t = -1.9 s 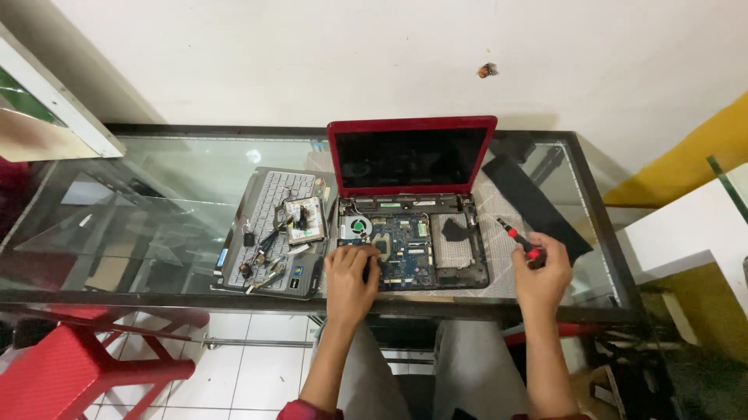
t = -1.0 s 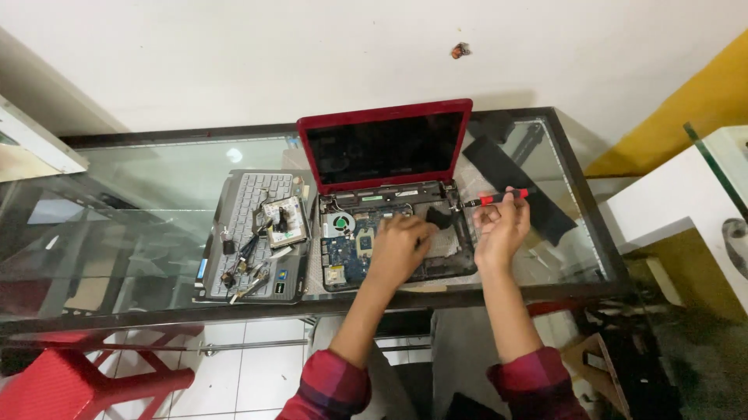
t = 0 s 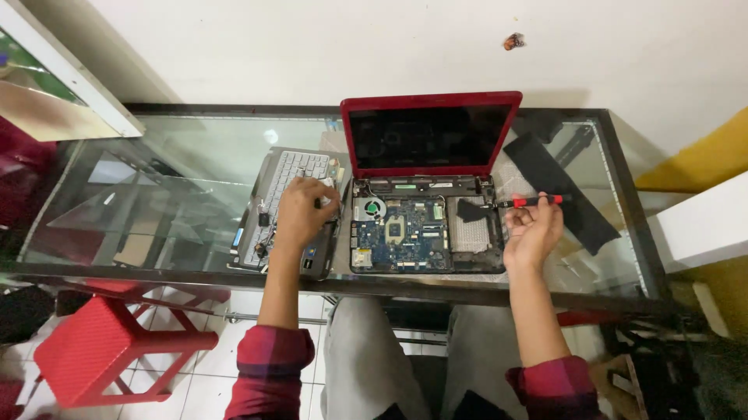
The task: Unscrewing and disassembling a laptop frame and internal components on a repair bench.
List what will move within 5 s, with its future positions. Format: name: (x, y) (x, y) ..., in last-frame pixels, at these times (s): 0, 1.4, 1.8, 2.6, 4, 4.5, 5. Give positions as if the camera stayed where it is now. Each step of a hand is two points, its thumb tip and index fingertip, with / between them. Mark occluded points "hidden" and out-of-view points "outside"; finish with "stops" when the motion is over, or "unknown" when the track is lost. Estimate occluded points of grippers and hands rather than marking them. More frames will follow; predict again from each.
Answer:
red and black screwdriver: (528, 202) (460, 181) (452, 182) (439, 184) (443, 182) (437, 178) (429, 177)
left hand: (339, 200)/(338, 199) (397, 223)/(399, 216) (395, 221)/(397, 216) (395, 221)/(398, 217) (414, 197)/(423, 190) (428, 195)/(430, 175) (430, 197)/(423, 184)
right hand: (543, 198)/(542, 196) (469, 180)/(473, 166) (459, 181)/(461, 166) (445, 186)/(444, 163) (449, 184)/(452, 158) (444, 181)/(442, 154) (430, 174)/(428, 162)

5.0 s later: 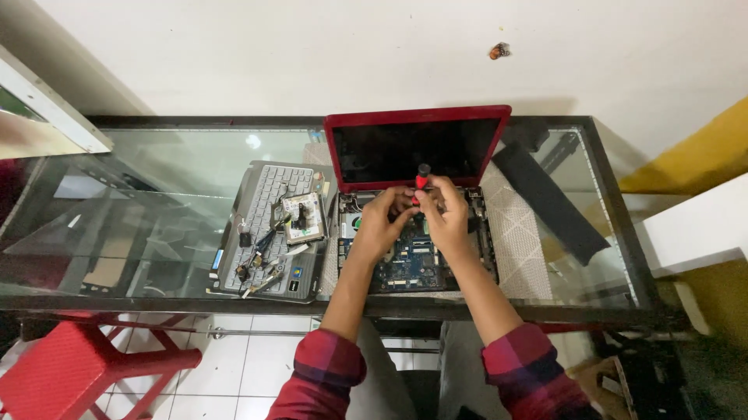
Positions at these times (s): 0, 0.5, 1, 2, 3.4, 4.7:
right hand: (419, 189)/(417, 176) (417, 198)/(418, 187) (425, 193)/(422, 181) (419, 194)/(416, 183) (427, 192)/(429, 168) (413, 198)/(419, 184)

